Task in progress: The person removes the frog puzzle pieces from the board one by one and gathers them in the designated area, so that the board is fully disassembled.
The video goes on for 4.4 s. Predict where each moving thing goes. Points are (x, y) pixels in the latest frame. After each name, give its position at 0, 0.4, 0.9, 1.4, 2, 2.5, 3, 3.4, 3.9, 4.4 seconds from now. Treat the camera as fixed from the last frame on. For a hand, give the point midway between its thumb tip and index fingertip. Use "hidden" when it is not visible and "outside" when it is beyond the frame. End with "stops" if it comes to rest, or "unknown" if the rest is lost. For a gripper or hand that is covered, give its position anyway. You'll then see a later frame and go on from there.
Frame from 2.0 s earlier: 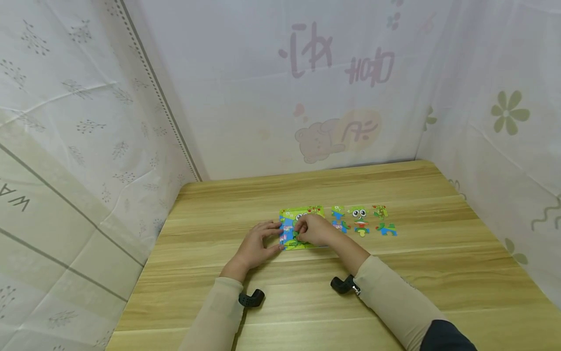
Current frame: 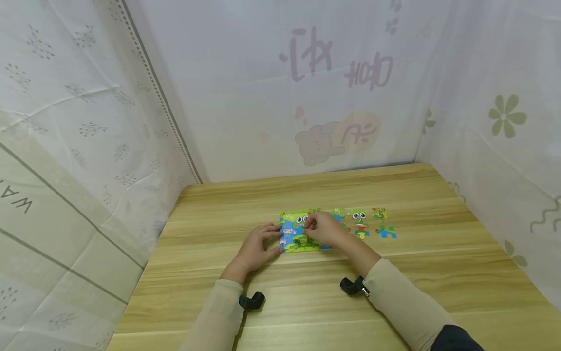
blue corner puzzle piece with lotus and lily pad: (299, 241) (311, 240) (324, 239) (333, 240) (338, 245) (342, 247) stops
right hand: (299, 233) (312, 233) (325, 235) (335, 241) (337, 244) (341, 245) (343, 245) (342, 245) (338, 241) (324, 237)

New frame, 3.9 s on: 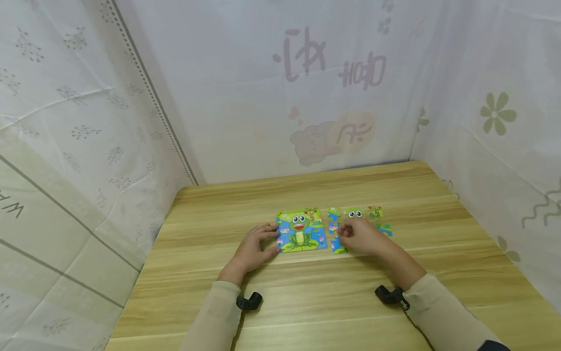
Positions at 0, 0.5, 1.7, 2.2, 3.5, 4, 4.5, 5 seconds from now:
right hand: (334, 239) (321, 236) (298, 243) (299, 243) (302, 238) (302, 237) (303, 237) (308, 236)

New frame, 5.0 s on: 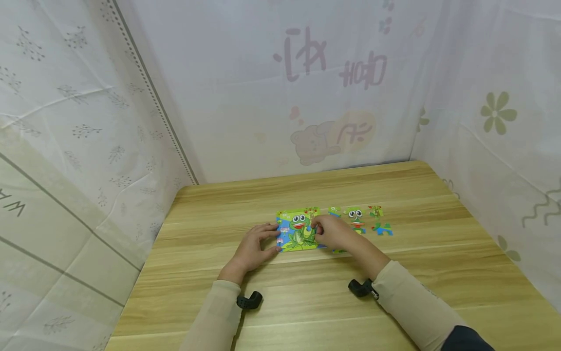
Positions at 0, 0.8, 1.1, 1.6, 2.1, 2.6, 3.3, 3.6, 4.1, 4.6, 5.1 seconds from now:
green frog belly puzzle piece: (308, 234) (328, 229) (341, 231) (355, 237) (359, 240) (360, 243) stops
right hand: (308, 235) (330, 231) (343, 231) (357, 237) (362, 242) (362, 244) (363, 244) (363, 243) (361, 241) (349, 234) (328, 231)

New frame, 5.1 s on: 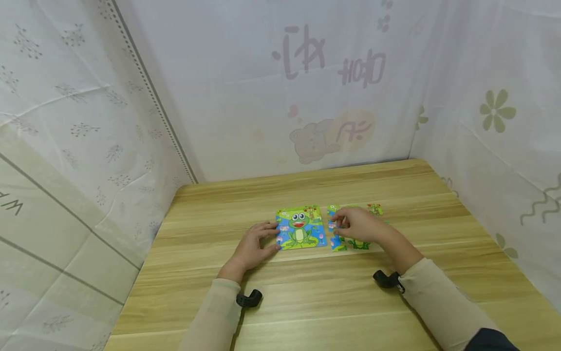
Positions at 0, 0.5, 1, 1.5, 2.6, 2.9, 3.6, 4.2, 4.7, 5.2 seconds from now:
right hand: (328, 229) (313, 234) (306, 237) (306, 236) (312, 230) (312, 229) (311, 235) (310, 229) (311, 226) (320, 225)

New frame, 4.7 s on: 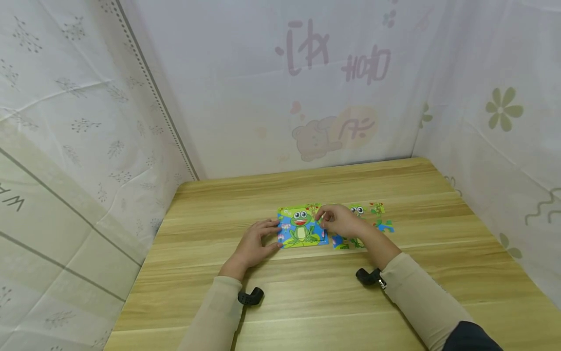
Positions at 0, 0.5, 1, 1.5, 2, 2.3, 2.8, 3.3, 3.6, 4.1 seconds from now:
blue corner puzzle piece with frog leg: (319, 232) (326, 232) (349, 234) (375, 239) (383, 242) (386, 244) stops
right hand: (313, 224) (322, 224) (346, 227) (372, 230) (382, 233) stops

